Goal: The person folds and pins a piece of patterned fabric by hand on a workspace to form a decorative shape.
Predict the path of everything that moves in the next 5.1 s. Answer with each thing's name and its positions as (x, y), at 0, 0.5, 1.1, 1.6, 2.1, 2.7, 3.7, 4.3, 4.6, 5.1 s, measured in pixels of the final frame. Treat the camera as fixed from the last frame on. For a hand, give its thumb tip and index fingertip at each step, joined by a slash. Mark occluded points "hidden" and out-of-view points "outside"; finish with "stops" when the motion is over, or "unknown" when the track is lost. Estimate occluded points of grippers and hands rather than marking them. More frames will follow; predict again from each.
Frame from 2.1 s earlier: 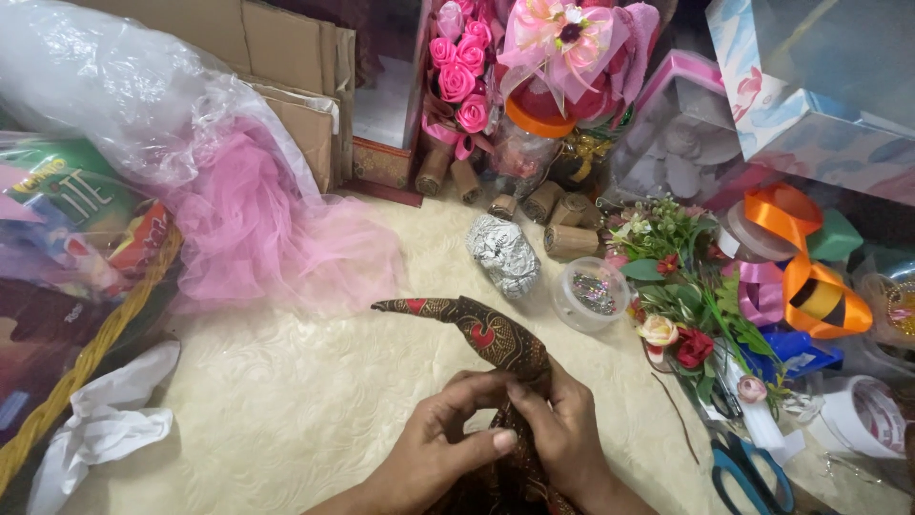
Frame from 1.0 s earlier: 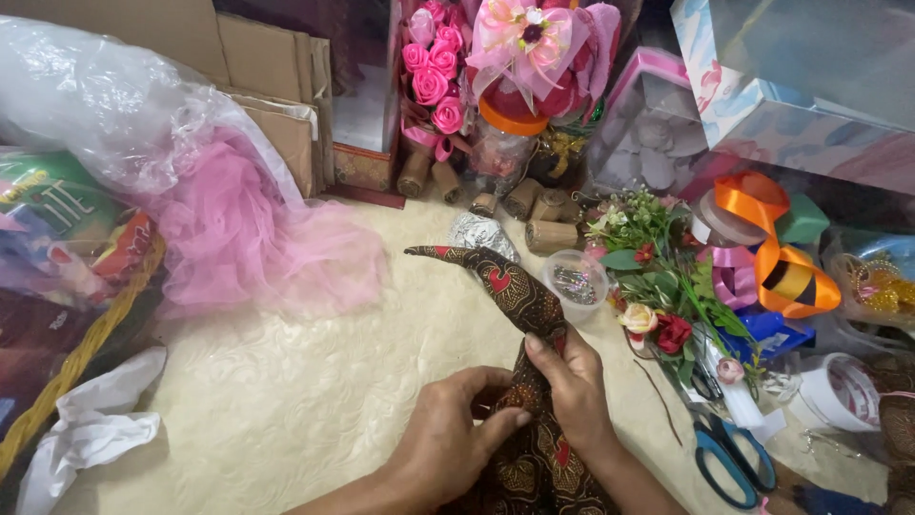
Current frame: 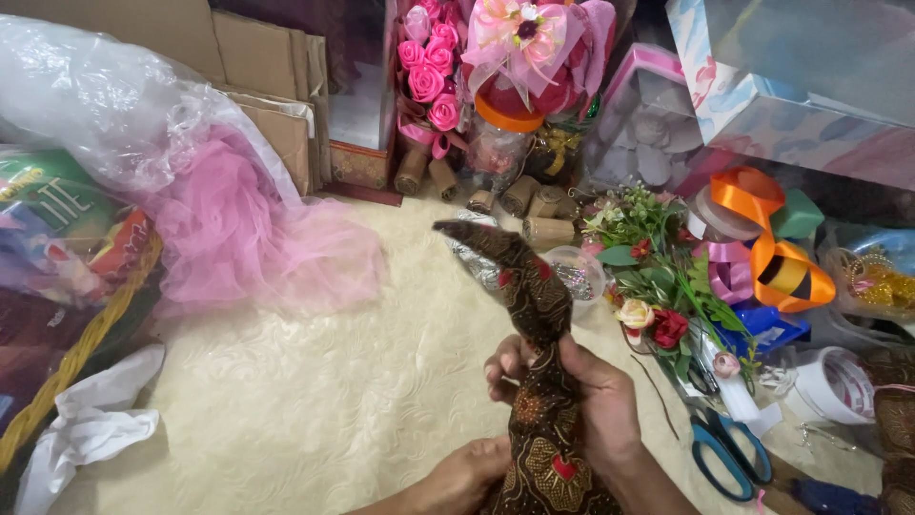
brown patterned batik fabric: (546, 372) (553, 361) (522, 380) (498, 398) (493, 399) (499, 392) (440, 412) (448, 387) (444, 396) (423, 453)
left hand: (529, 455)/(545, 457) (525, 481)/(547, 451) (491, 378)/(511, 382) (483, 385)/(497, 386) (479, 380)/(490, 368) (479, 375)/(488, 362) (404, 379)/(401, 380) (409, 348)/(420, 337) (410, 356)/(424, 341) (389, 419)/(406, 406)
right hand: (564, 335)/(527, 354) (552, 309)/(530, 324) (511, 345)/(498, 367) (484, 372)/(465, 370) (484, 374)/(457, 362) (506, 387)/(482, 393) (550, 453)/(552, 463) (558, 413)/(548, 379) (480, 414)/(477, 428) (454, 501)/(477, 488)

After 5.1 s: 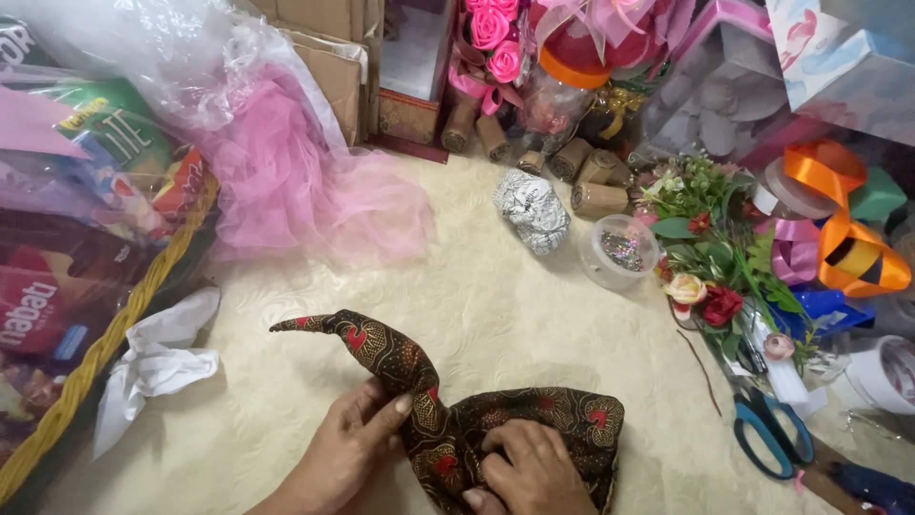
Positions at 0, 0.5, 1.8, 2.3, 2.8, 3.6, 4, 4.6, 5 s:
brown patterned batik fabric: (440, 436) (445, 430) (452, 362) (469, 356) (487, 340) (507, 326) (507, 331) (526, 328) (546, 329)
left hand: (408, 400)/(425, 387) (407, 393)/(415, 398) (439, 311)/(449, 313) (454, 300)/(464, 294) (480, 303)/(491, 311) (512, 297)/(523, 291) (513, 300)/(524, 299) (512, 299)/(497, 286) (463, 234)/(508, 208)
right hand: (470, 487)/(494, 474) (522, 419)/(520, 386) (464, 458)/(457, 459) (524, 383)/(503, 372) (499, 300)/(489, 281) (528, 303)/(537, 286) (522, 308)/(533, 275) (529, 305)/(531, 279) (544, 309)/(541, 258)

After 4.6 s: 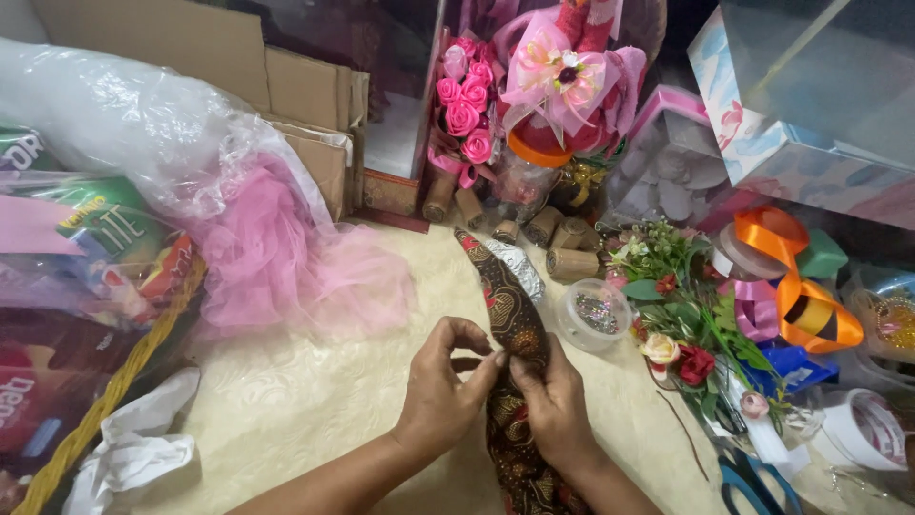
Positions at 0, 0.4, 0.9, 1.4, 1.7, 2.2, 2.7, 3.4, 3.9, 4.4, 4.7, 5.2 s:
brown patterned batik fabric: (510, 381) (529, 381) (536, 392) (536, 395) (529, 405) (534, 390) (517, 392) (518, 392) (520, 392) (545, 394) (532, 409) (526, 415)
left hand: (496, 354)/(482, 341) (449, 296)/(488, 273) (471, 316)/(478, 296) (469, 383)/(498, 291) (484, 377)/(513, 329) (512, 385)/(481, 348) (506, 366)/(504, 367) (500, 372)/(505, 368) (495, 374)/(497, 372) (503, 396)/(505, 363) (514, 390)/(530, 369) (519, 396)/(530, 381)
right hand: (512, 359)/(513, 334) (526, 363)/(521, 314) (539, 372)/(532, 341) (533, 373)/(524, 334) (518, 383)/(514, 338) (536, 376)/(547, 350) (518, 385)/(526, 334) (521, 383)/(525, 359) (525, 380)/(530, 372) (540, 374)/(524, 335) (534, 388)/(517, 370) (526, 392)/(511, 383)

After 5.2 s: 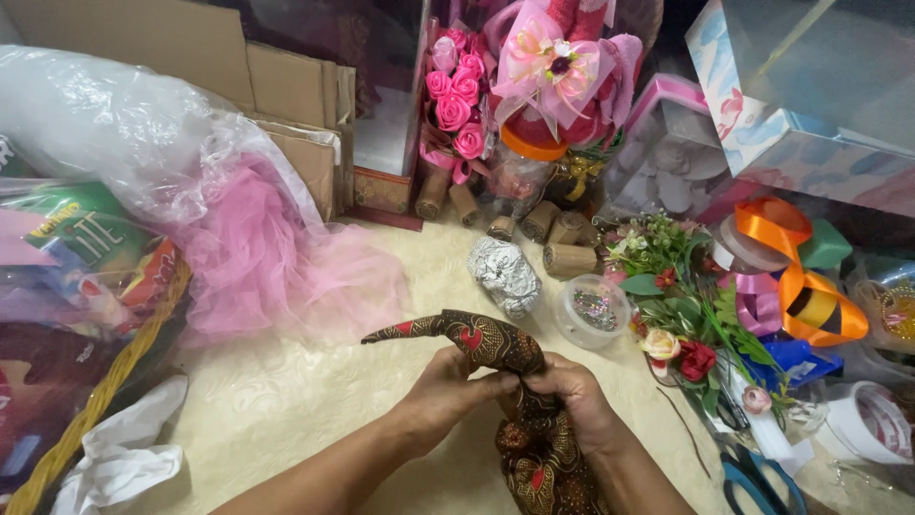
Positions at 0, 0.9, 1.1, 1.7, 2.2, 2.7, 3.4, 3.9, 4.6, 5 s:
brown patterned batik fabric: (529, 403) (521, 410) (519, 409) (487, 388) (475, 413) (469, 405) (461, 391) stops
left hand: (521, 385)/(532, 369) (514, 388)/(510, 403) (520, 389)/(527, 394) (487, 328)/(496, 336) (475, 377)/(483, 397) (470, 375)/(477, 389) (466, 369)/(481, 372) (470, 373)/(477, 380) (463, 374)/(474, 383) (464, 377)/(474, 388)
right hand: (528, 381)/(514, 373) (527, 390)/(508, 405) (526, 392)/(507, 409) (535, 460)/(494, 412) (522, 507)/(531, 503) (474, 378)/(470, 369) (472, 374)/(468, 358) (472, 373)/(459, 340) (465, 373)/(448, 343) (465, 375)/(453, 342)

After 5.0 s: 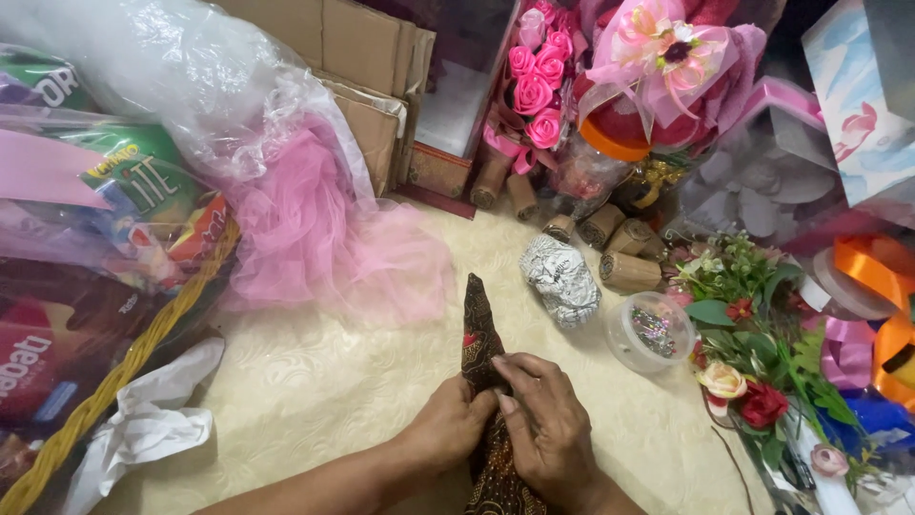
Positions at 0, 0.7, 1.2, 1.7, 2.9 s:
left hand: (499, 391)/(507, 403) (497, 392)/(508, 399) (506, 381)/(513, 394) (498, 367)/(508, 378) (489, 364)/(505, 370)
right hand: (507, 395)/(498, 357) (504, 393)/(489, 364) (528, 380)/(522, 347) (512, 413)/(527, 420) (507, 393)/(522, 396)

